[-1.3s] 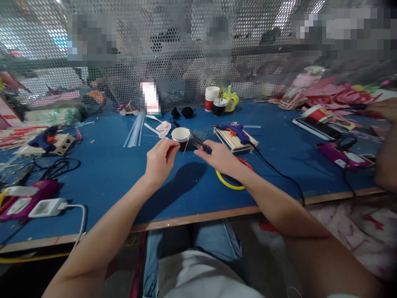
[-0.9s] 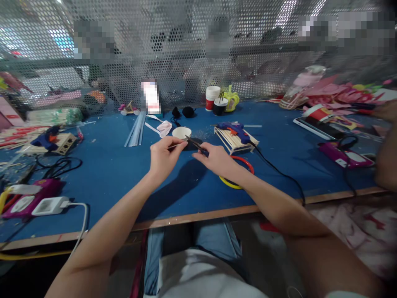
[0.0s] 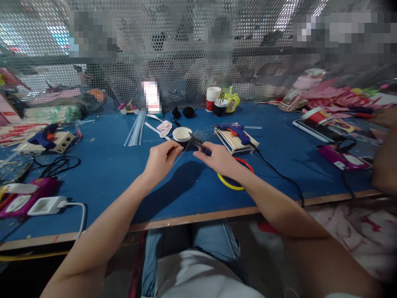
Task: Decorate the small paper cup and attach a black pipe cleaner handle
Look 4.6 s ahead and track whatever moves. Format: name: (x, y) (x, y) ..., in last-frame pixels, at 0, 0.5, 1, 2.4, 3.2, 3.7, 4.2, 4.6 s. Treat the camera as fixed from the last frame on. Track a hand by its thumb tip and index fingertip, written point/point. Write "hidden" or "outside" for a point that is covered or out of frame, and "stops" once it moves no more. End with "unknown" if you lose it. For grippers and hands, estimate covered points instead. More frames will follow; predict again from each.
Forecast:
thin silver wire: (185, 147) (186, 141) (181, 156) (185, 142) (183, 143) (187, 140) (185, 146) (187, 141)
left hand: (183, 148)/(183, 152) (186, 148)/(188, 146) (186, 145)/(183, 151) (186, 147)/(185, 147) (185, 146)/(183, 152) (187, 149)/(190, 144) (185, 146)/(186, 153) (187, 149)/(189, 147)

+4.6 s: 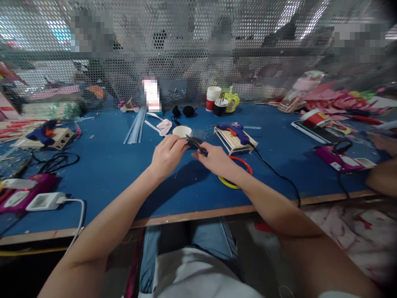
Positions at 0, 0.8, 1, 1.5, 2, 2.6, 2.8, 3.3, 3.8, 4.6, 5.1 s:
dark blue-handled pliers: (197, 146) (196, 147) (196, 149) (200, 145) (197, 145) (196, 148) (200, 144) (197, 146) (197, 148) (190, 165) (202, 143)
thin silver wire: (187, 139) (184, 140) (186, 140) (191, 138) (189, 139) (187, 142) (187, 142) (187, 143) (186, 156) (179, 170) (190, 139)
left hand: (187, 147)/(189, 145) (186, 143)/(183, 146) (188, 145)/(184, 146) (179, 148)/(187, 144) (188, 147)/(188, 144) (188, 144)/(185, 148) (181, 142)/(182, 147) (186, 149)/(186, 147) (184, 148)/(184, 146) (185, 144)/(186, 144) (172, 139)/(175, 134)
right hand: (194, 153)/(197, 154) (190, 156)/(195, 153) (190, 157)/(195, 154) (195, 151)/(201, 154) (194, 153)/(198, 154) (192, 154)/(195, 154) (195, 151)/(199, 151) (195, 153)/(197, 154) (194, 154)/(197, 154) (191, 171)/(191, 167) (197, 150)/(201, 153)

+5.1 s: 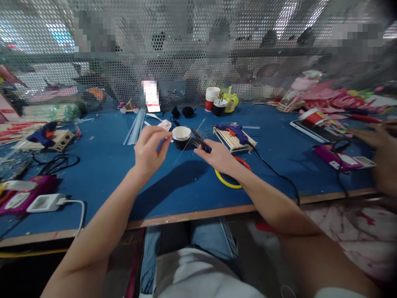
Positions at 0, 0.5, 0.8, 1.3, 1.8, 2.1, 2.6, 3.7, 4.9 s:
thin silver wire: (189, 140) (194, 133) (194, 132) (198, 127) stops
left hand: (172, 140)/(174, 135) (186, 146)/(188, 140) (185, 144)/(188, 140) (188, 139)/(192, 135) (189, 140)/(191, 136) (192, 135)/(193, 141) (186, 137)/(185, 127) (190, 136)/(190, 138) (191, 138)/(187, 139)
right hand: (196, 150)/(200, 153) (194, 153)/(199, 155) (192, 154)/(198, 155) (195, 151)/(200, 153) (194, 149)/(199, 153) (197, 147)/(200, 147) (200, 144)/(205, 145) (196, 148)/(200, 148) (198, 147)/(201, 147)

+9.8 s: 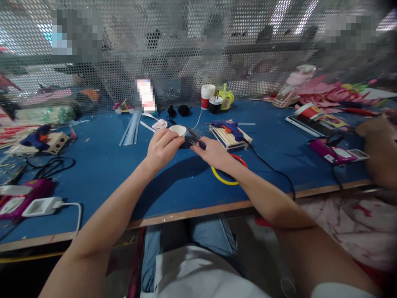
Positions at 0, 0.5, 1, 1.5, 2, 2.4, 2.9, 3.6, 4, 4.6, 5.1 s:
left hand: (182, 144)/(185, 141) (183, 138)/(180, 140) (182, 136)/(181, 139) (182, 143)/(182, 139) (179, 134)/(179, 131) (179, 143)/(182, 139) (185, 138)/(183, 143) (183, 139)/(183, 142) (186, 144)/(182, 139) (183, 139)/(180, 142) (183, 137)/(182, 138)

